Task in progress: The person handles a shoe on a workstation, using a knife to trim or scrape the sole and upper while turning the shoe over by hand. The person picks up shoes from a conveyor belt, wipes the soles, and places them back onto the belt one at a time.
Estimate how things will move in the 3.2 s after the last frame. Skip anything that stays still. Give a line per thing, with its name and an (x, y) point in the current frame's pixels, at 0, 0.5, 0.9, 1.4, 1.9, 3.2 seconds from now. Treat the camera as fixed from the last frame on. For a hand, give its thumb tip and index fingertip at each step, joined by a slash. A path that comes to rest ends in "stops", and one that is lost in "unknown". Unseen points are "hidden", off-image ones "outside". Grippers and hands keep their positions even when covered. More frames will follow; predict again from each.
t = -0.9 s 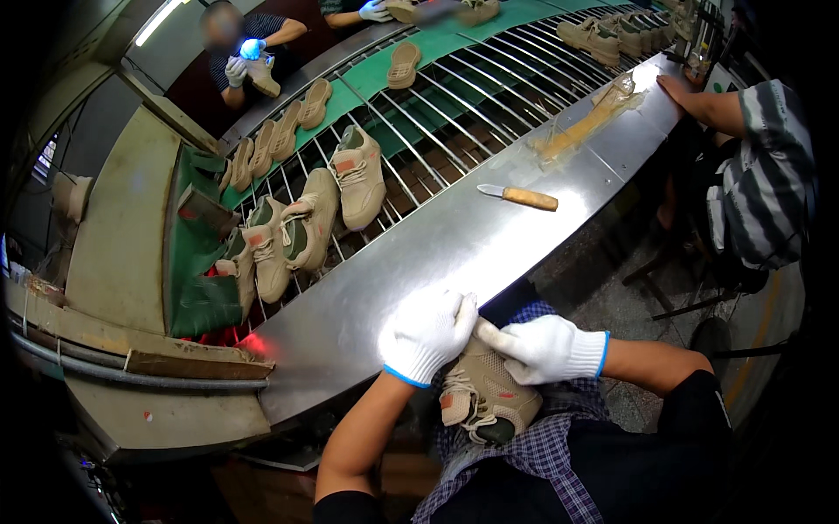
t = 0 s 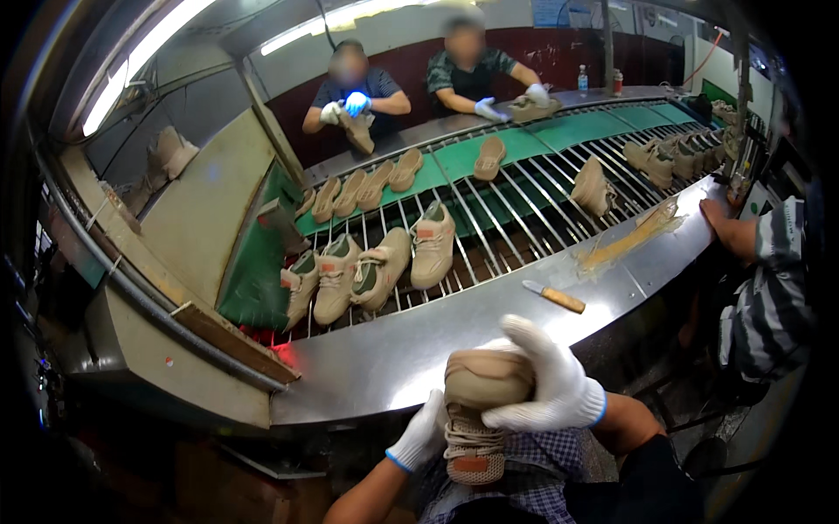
beige lace-up sneaker: (481, 409) (501, 431) (514, 426) (511, 414) (511, 412) (442, 357)
wooden-handled knife: (556, 297) (556, 297) (556, 297) (556, 297) (556, 297) (573, 284)
left hand: (440, 385)/(468, 385) (490, 367)/(503, 385) (521, 479)/(511, 444) (520, 455)/(500, 419) (519, 449)/(498, 419) (432, 397)/(399, 395)
right hand: (488, 421)/(505, 317) (513, 476)/(514, 429) (523, 477)/(523, 441) (520, 452)/(526, 413) (521, 447)/(524, 406) (585, 297)/(578, 277)

